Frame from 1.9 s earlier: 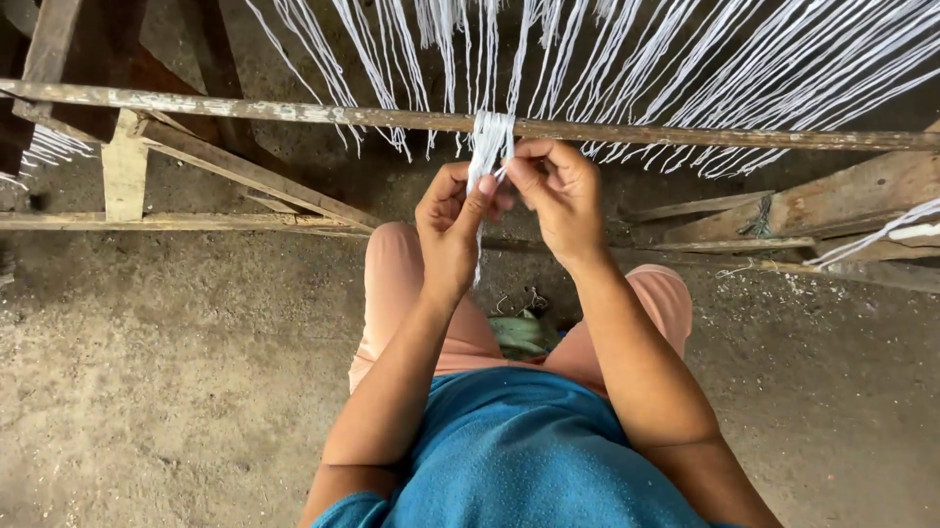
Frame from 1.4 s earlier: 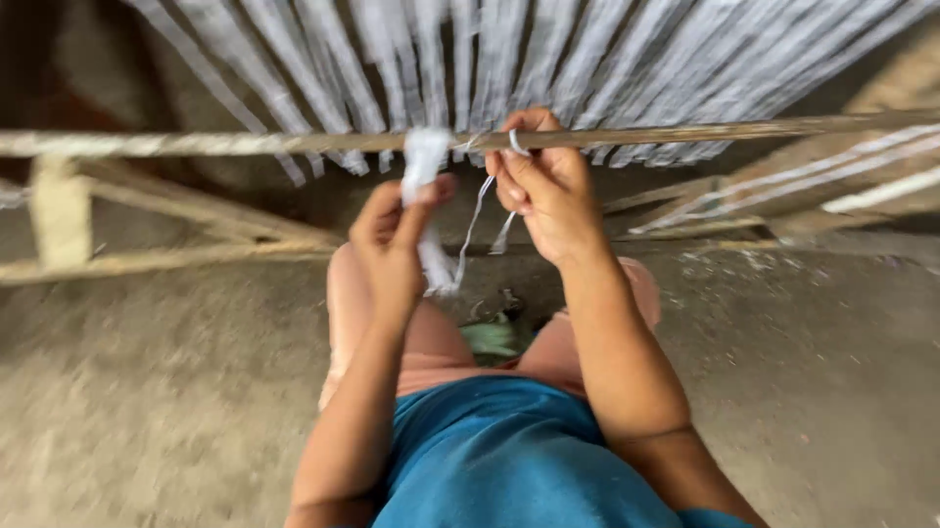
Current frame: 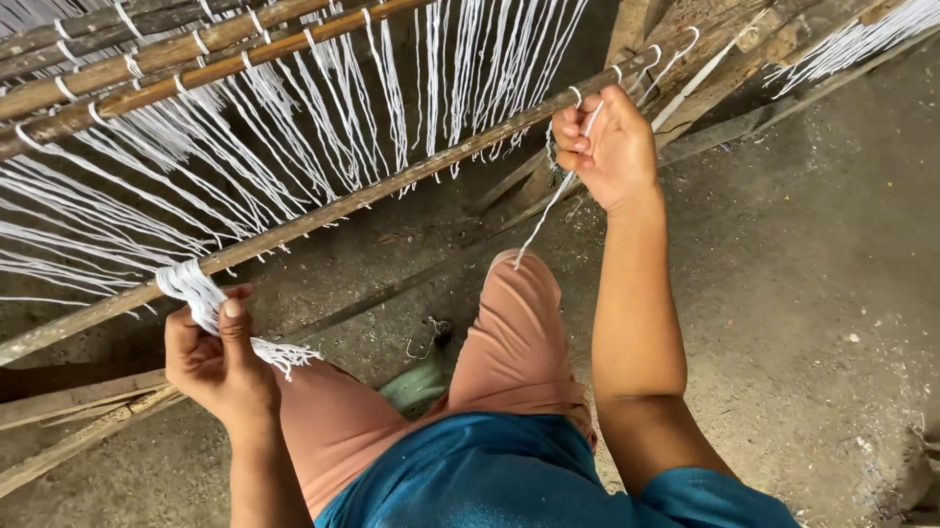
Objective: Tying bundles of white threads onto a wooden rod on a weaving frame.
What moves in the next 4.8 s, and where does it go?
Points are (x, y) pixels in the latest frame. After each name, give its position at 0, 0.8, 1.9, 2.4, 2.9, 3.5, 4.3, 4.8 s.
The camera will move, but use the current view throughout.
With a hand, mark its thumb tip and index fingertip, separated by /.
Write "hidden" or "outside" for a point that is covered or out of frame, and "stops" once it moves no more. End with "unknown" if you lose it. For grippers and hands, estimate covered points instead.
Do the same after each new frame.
bundle of white threads: (206, 301) (222, 273) (228, 279) (226, 284) (232, 273) (202, 303) (223, 275) (215, 277)
left hand: (229, 304)/(227, 309) (227, 289)/(239, 280) (253, 298)/(247, 290) (252, 299)/(261, 295) (250, 289)/(261, 293) (227, 297)/(245, 284) (228, 300)/(253, 282) (213, 300)/(226, 289)
right hand: (602, 87)/(589, 111) (303, 262)/(299, 268) (255, 283)/(252, 283) (249, 288)/(250, 291) (279, 269)/(266, 248) (515, 131)/(492, 159) (423, 306)/(437, 302) (253, 259)/(248, 247)

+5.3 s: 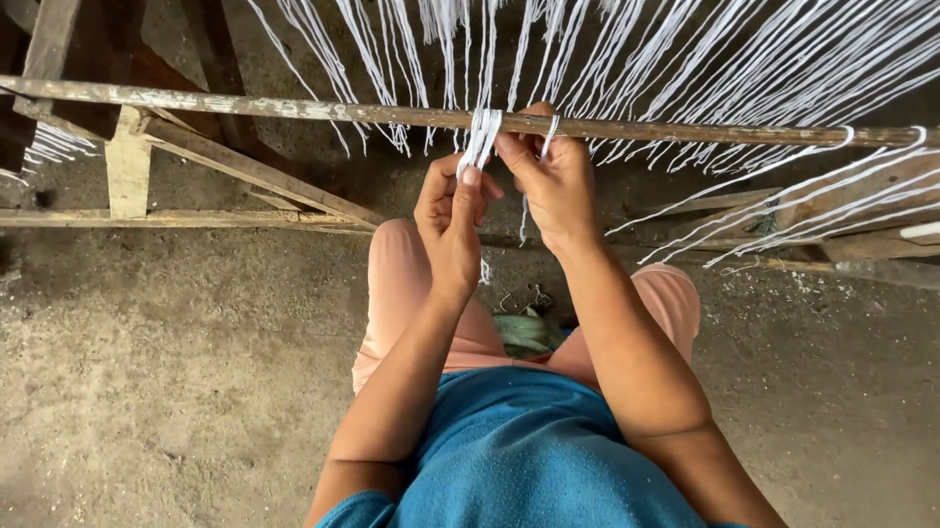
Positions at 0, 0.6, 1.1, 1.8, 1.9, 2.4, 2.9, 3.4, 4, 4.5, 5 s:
bundle of white threads: (477, 148) (478, 150) (467, 143) (455, 145) (457, 146) (458, 149) (460, 147) (466, 145) (460, 141) stops
left hand: (472, 171)/(483, 160) (487, 169)/(495, 157) (461, 152)/(473, 146) (467, 153)/(483, 151) (469, 154)/(485, 154) (469, 159)/(483, 163) (464, 161)/(478, 162) (452, 167)/(467, 161) (456, 160)/(464, 156) stops
right hand: (498, 135)/(500, 134) (512, 142)/(514, 139) (526, 141)/(527, 134) (641, 146)/(600, 165) (682, 149)/(631, 167) (700, 165)/(623, 182) (533, 290)/(551, 293) (483, 144)/(483, 140) (484, 143)/(485, 140) (572, 133)/(552, 133) (591, 159)/(528, 179)

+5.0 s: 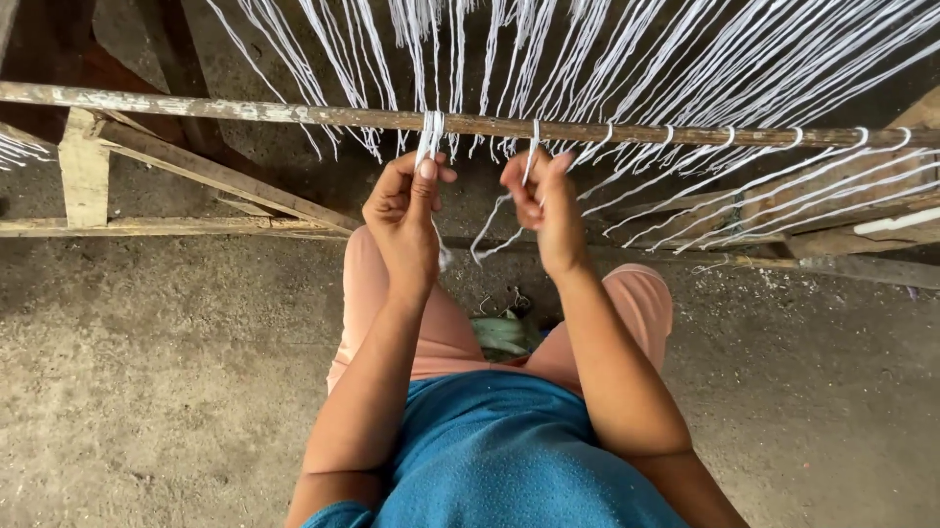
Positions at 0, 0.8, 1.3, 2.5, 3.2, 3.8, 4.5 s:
bundle of white threads: (429, 144) (437, 147) (438, 146) (363, 147) (336, 137) stops
left hand: (429, 161)/(440, 154) (424, 163)/(427, 155) (421, 167)/(438, 154) (355, 174)/(366, 171) (331, 148)/(336, 152) (334, 153)/(341, 156) (327, 164)/(333, 166)
right hand: (562, 161)/(501, 182) (436, 163)/(440, 154) (464, 149)/(461, 140) (378, 154)/(378, 149) (444, 135)/(427, 145) (439, 153)/(402, 184) (426, 259)/(426, 277)

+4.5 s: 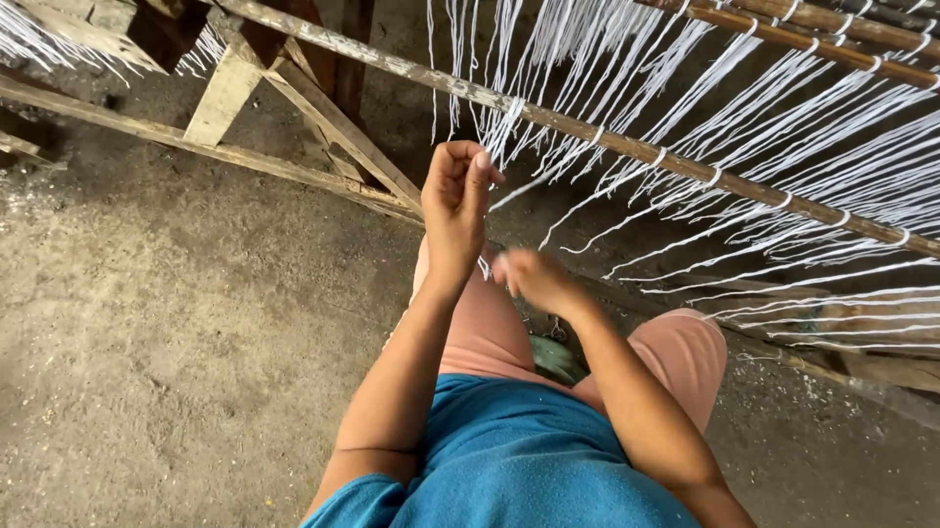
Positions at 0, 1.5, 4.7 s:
bundle of white threads: (499, 138) (419, 104) (422, 28)
left hand: (484, 153)/(488, 156) (403, 123)/(407, 121) (400, 80)/(412, 34)
right hand: (510, 265)/(504, 282) (485, 256)/(485, 258) outside

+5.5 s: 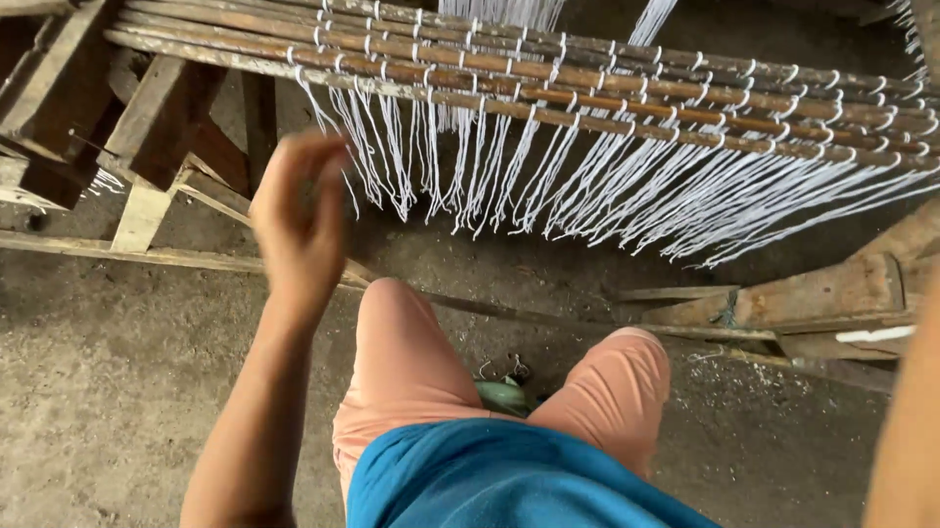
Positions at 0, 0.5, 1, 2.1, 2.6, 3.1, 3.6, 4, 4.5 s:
brown wooden rod: hidden hidden (491, 173) (526, 220) stops
bundle of white threads: hidden hidden (525, 256) (523, 254) (498, 254) (498, 246) (496, 247) (517, 242) (520, 242)

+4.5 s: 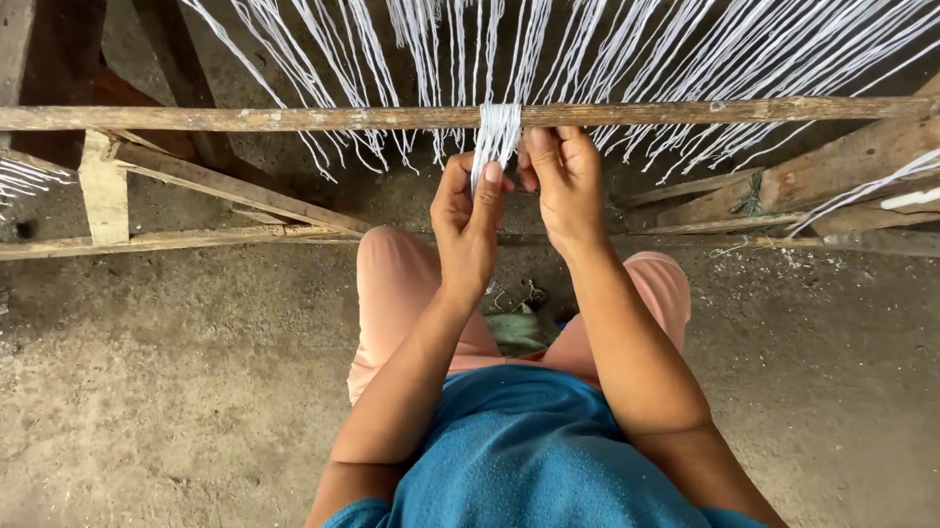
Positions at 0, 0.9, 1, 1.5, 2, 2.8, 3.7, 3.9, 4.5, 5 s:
bundle of white threads: (493, 150) (492, 152) (494, 152) (481, 151) (474, 148) (451, 158) (470, 154) (472, 156) (470, 152) (440, 153)
left hand: (491, 171)/(503, 175) (495, 170)/(507, 170) (494, 167)/(502, 163) (481, 169)/(494, 174) (475, 155)/(489, 157) (467, 157)/(474, 158) (477, 161)/(480, 162) (484, 161)/(480, 154) (476, 165)/(484, 166) (457, 158)/(460, 166)
right hand: (536, 128)/(522, 137) (547, 135)/(542, 132) (554, 143)/(554, 139) (574, 138)/(579, 155) (536, 133)/(537, 138) (904, 115)/(851, 137) (519, 272)/(522, 285) (500, 157)/(490, 147) (546, 140)/(529, 136) (544, 149)/(535, 127)

